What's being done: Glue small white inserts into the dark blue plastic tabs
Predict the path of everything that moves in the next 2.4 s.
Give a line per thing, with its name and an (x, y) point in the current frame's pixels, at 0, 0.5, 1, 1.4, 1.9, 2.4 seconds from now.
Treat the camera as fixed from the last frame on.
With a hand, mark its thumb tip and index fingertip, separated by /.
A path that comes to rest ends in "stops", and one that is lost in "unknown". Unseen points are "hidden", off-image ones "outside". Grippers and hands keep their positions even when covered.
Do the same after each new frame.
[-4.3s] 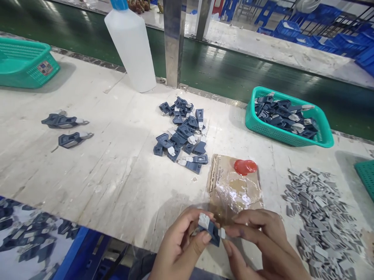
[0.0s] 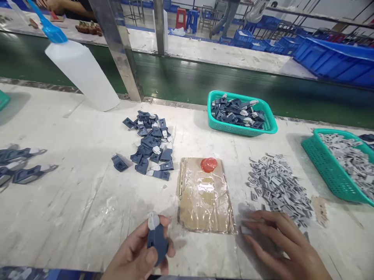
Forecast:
dark blue tab with white tip: hidden (152, 240) (154, 242) (155, 243) (168, 238) (168, 239)
small white insert: (244, 229) (226, 202) (207, 188) (211, 186) (214, 190) (185, 239)
right hand: (252, 237)/(249, 226) (233, 203)/(232, 202) (210, 189)/(210, 188) (213, 188)/(212, 186) (218, 196)/(219, 191) (194, 239)/(187, 234)

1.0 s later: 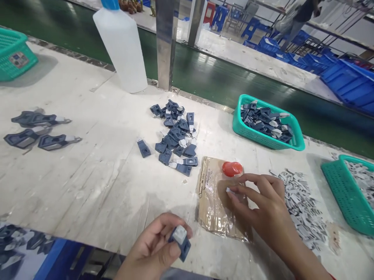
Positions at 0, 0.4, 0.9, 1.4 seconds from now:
dark blue tab with white tip: (184, 233) (187, 235) (195, 233) (196, 234)
small white insert: (228, 190) (237, 189) (239, 194) (208, 236)
right hand: (233, 192)/(232, 191) (239, 191)/(239, 190) (244, 200)/(244, 196) (216, 238)/(213, 232)

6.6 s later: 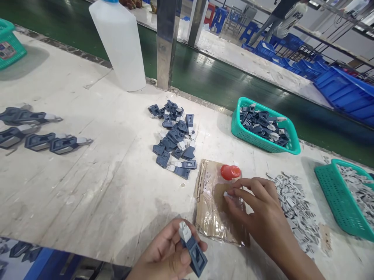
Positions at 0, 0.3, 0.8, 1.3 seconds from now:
small white insert: (226, 194) (234, 193) (240, 195) (234, 222)
right hand: (228, 196)/(228, 196) (238, 197)/(237, 195) (243, 199)/(242, 194) (242, 227)/(240, 221)

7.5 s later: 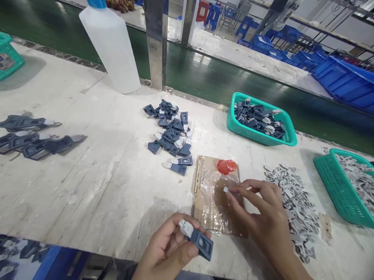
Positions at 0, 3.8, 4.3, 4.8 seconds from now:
dark blue tab with white tip: (199, 241) (50, 171) (67, 145) (67, 145)
dark blue tab with white tip: (178, 169) (178, 169) (178, 169) (177, 178)
left hand: (204, 242)/(199, 229) (70, 166)/(79, 148) (128, 160)/(129, 148) (173, 178)/(169, 180)

